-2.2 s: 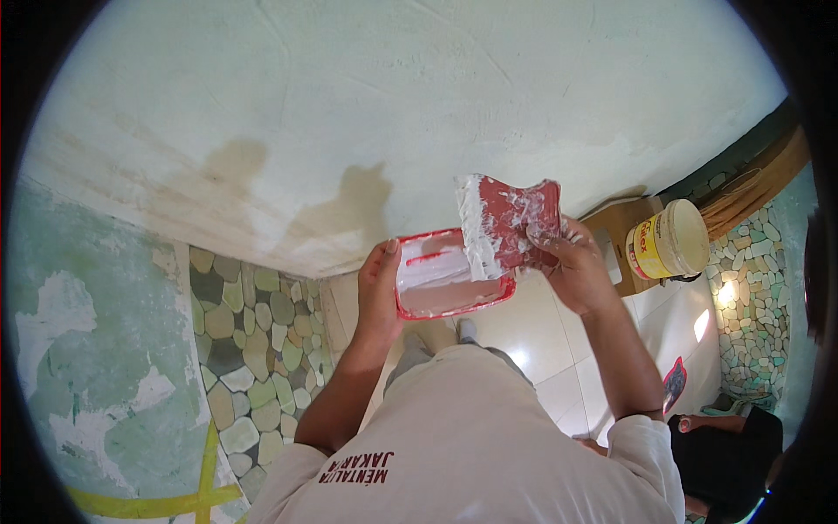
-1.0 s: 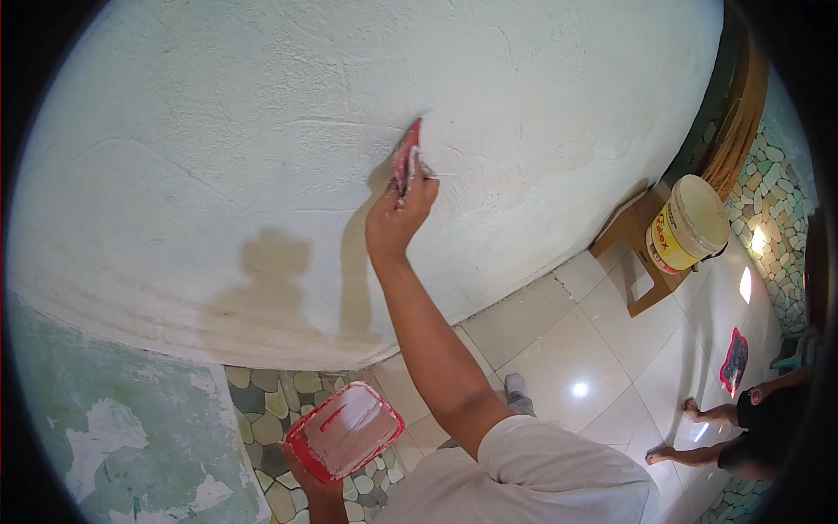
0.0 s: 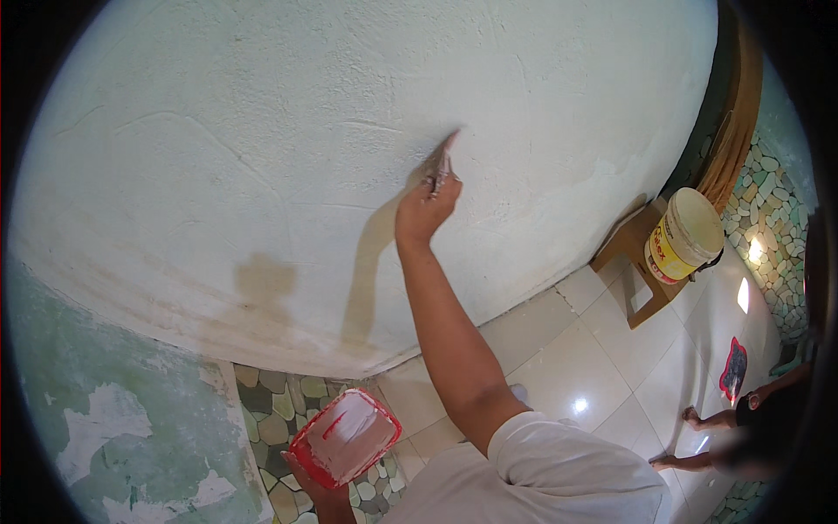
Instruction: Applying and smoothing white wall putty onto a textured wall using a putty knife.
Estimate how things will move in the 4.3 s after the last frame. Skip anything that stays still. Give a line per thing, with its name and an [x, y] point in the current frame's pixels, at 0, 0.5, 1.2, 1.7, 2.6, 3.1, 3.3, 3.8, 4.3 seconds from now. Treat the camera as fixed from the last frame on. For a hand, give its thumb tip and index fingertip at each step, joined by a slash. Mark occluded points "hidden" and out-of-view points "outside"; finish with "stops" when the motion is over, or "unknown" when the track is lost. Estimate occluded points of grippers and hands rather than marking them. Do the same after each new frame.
red plastic putty tub: [344, 439] [348, 426] [340, 433] [344, 426] [363, 401] [391, 400] [393, 398] [405, 398] [405, 395]
red putty knife: [441, 160] [294, 161] [358, 133] [404, 128] [346, 395] [380, 403] [389, 396] [405, 389] [418, 363]
left hand: [280, 452]/[306, 425] [283, 439]/[313, 414] [277, 447]/[303, 420] [279, 441]/[307, 415] [310, 410]/[322, 388] [344, 392]/[353, 377] [343, 391]/[355, 377] [352, 385]/[370, 379] [355, 381]/[374, 379]
right hand: [427, 185]/[444, 157] [317, 205]/[306, 159] [347, 177]/[361, 133] [395, 180]/[402, 133] [373, 379]/[347, 384] [403, 388]/[384, 388] [410, 385]/[385, 380] [424, 387]/[405, 377] [439, 358]/[424, 345]

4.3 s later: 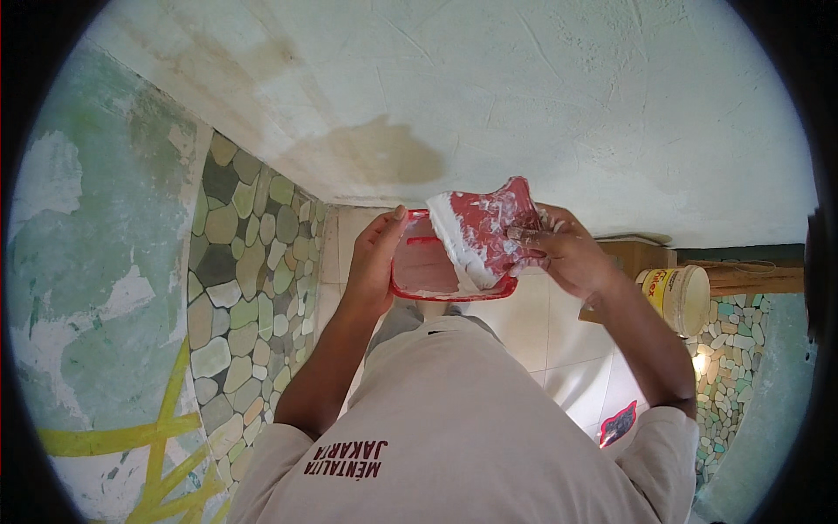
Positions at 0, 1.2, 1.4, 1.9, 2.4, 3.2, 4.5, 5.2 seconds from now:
red plastic putty tub: [445, 257] [508, 204] [508, 187] [437, 188] [359, 219] [358, 224] [346, 235] [339, 236]
red putty knife: [484, 232] [592, 167] [627, 139] [676, 113] outside [584, 7] [602, 70] outside
left hand: [397, 210]/[414, 218] [474, 156]/[488, 164] [469, 146]/[481, 155] [374, 154]/[401, 154] [308, 194]/[342, 190] [291, 204]/[334, 196] [277, 217]/[319, 206] [269, 221]/[310, 208]
right hand: [515, 241]/[500, 216] [592, 199]/[594, 176] [609, 168]/[622, 152] [648, 115]/[659, 111] [494, 10]/outside [533, 34]/[583, 11] [560, 77]/[612, 61] [529, 22]/outside

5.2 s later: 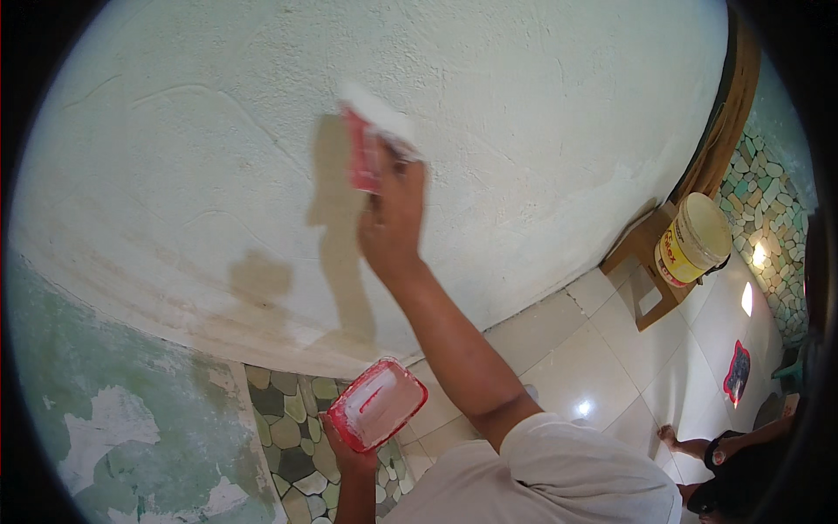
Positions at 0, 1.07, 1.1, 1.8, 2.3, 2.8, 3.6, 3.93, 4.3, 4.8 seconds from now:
red plastic putty tub: [377, 405] [384, 407] [385, 407] [387, 404] [393, 400] [396, 408] [404, 408] [393, 417] [397, 415] [392, 421]
red putty knife: [372, 138] [408, 168] [424, 152] [537, 187] [465, 161] [527, 194] [447, 172] [499, 183] [444, 147] [469, 174]
left hand: [318, 414]/[345, 394] [328, 419]/[354, 398] [327, 419]/[353, 399] [329, 413]/[358, 393] [331, 408]/[359, 387] [337, 413]/[367, 392] [341, 415]/[372, 392] [334, 425]/[364, 404] stops
right hand: [385, 186]/[375, 134] [440, 199]/[422, 164] [448, 197]/[432, 160] [530, 197]/[541, 180] [459, 182]/[467, 158] [518, 202]/[529, 190] [441, 195]/[450, 163] [488, 196]/[500, 180] [429, 163]/[443, 146] [451, 192]/[464, 166]

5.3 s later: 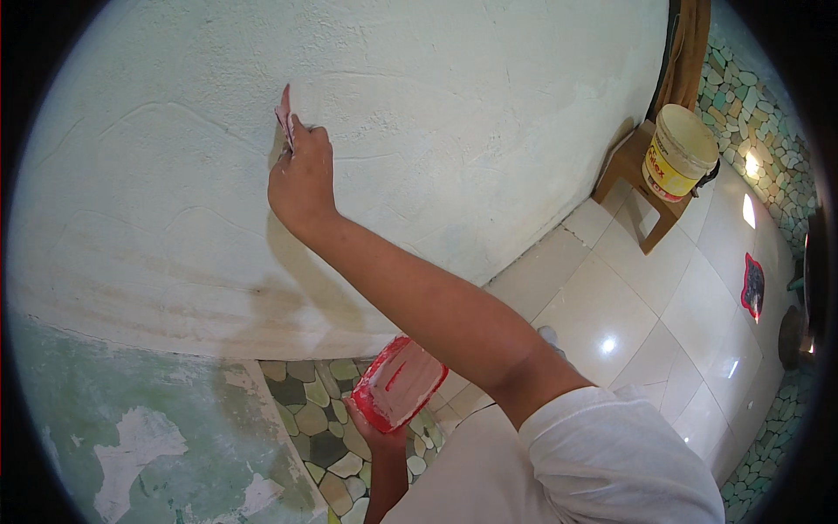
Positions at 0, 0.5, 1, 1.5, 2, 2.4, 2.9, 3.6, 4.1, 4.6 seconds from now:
red plastic putty tub: [399, 384] [423, 345] [488, 315] [523, 291] [536, 286] [540, 287] [546, 300] [539, 284] [542, 297] [542, 293]
red putty knife: [285, 118] [425, 292] [488, 318] [523, 287] [540, 281] [545, 281] [554, 290] [579, 251] [568, 272] [568, 270]
left hand: [342, 400]/[366, 373] [358, 356]/[374, 336] [454, 310]/[448, 290] [490, 275]/[481, 266] [496, 269]/[496, 265] [493, 265]/[504, 269] [505, 269]/[518, 282] [492, 271]/[499, 276] [512, 275]/[517, 285] [513, 272]/[513, 285]
right hand: [291, 154]/[292, 115] [462, 282]/[424, 272] [523, 295]/[493, 293] [543, 271]/[524, 269] [556, 265]/[535, 259] [564, 264]/[545, 259] [577, 273]/[560, 270] [601, 262]/[586, 244] [587, 283]/[574, 270] [586, 286]/[577, 276]

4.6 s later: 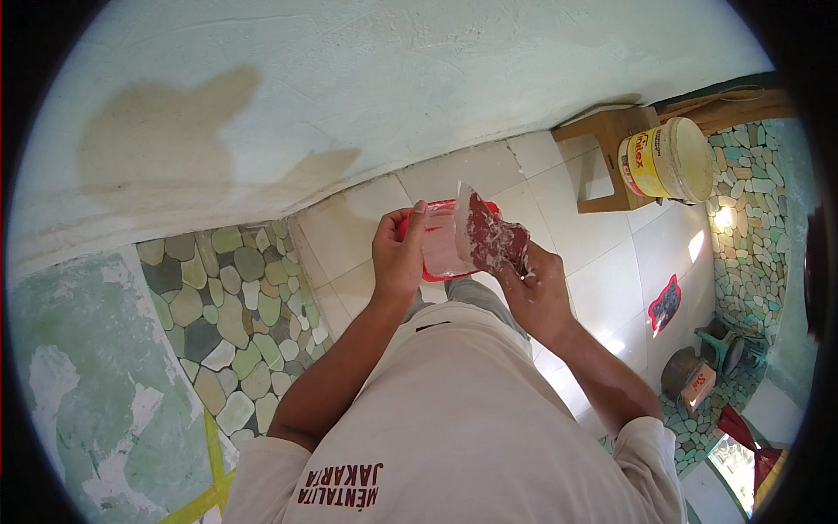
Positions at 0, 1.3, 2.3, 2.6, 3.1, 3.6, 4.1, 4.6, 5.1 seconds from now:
red plastic putty tub: [448, 240] [463, 202] [343, 238] [361, 235] [382, 235] [405, 233] [396, 238] [376, 251] [370, 253]
red putty knife: [490, 236] [523, 157] [579, 82] [580, 72] [542, 65] [561, 37] [487, 28] [512, 26] [505, 69]
left hand: [420, 204]/[417, 213] [412, 173]/[428, 183] [274, 232]/[312, 217] [302, 229]/[332, 207] [308, 217]/[348, 198] [341, 220]/[372, 208] [325, 229]/[361, 213] [300, 249]/[336, 225] [295, 253]/[336, 227]
right hand: [504, 266]/[498, 248] [542, 190]/[534, 168] [558, 87]/[574, 89] [559, 68]/[570, 67] [529, 73]/[546, 54] [543, 50]/[563, 39] [481, 53]/[496, 22] [490, 52]/[523, 28] [499, 78]/[512, 59]

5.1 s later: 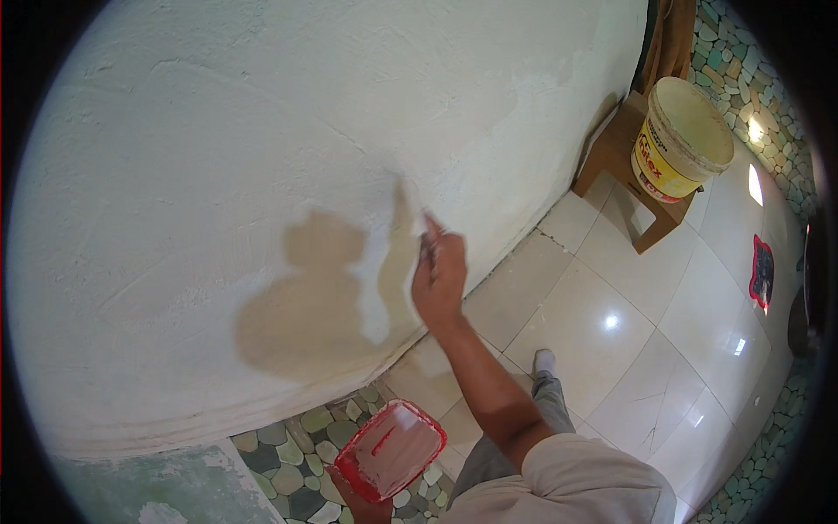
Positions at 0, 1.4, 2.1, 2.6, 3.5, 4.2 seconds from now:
red plastic putty tub: [390, 451] [346, 489] [334, 479] [330, 484] [322, 493] [346, 497]
red putty knife: [428, 232] [394, 192] [151, 327] [400, 153] [442, 93] [193, 219]
left hand: [323, 466]/[356, 437] [294, 505]/[317, 479] [284, 491]/[306, 469] [279, 501]/[301, 474] [278, 511]/[294, 485] outside/[315, 487]
right hand: [429, 244]/[426, 218] [394, 218]/[403, 182] [170, 333]/[134, 305] [395, 174]/[407, 146] [447, 125]/[443, 92] [224, 262]/[196, 218]

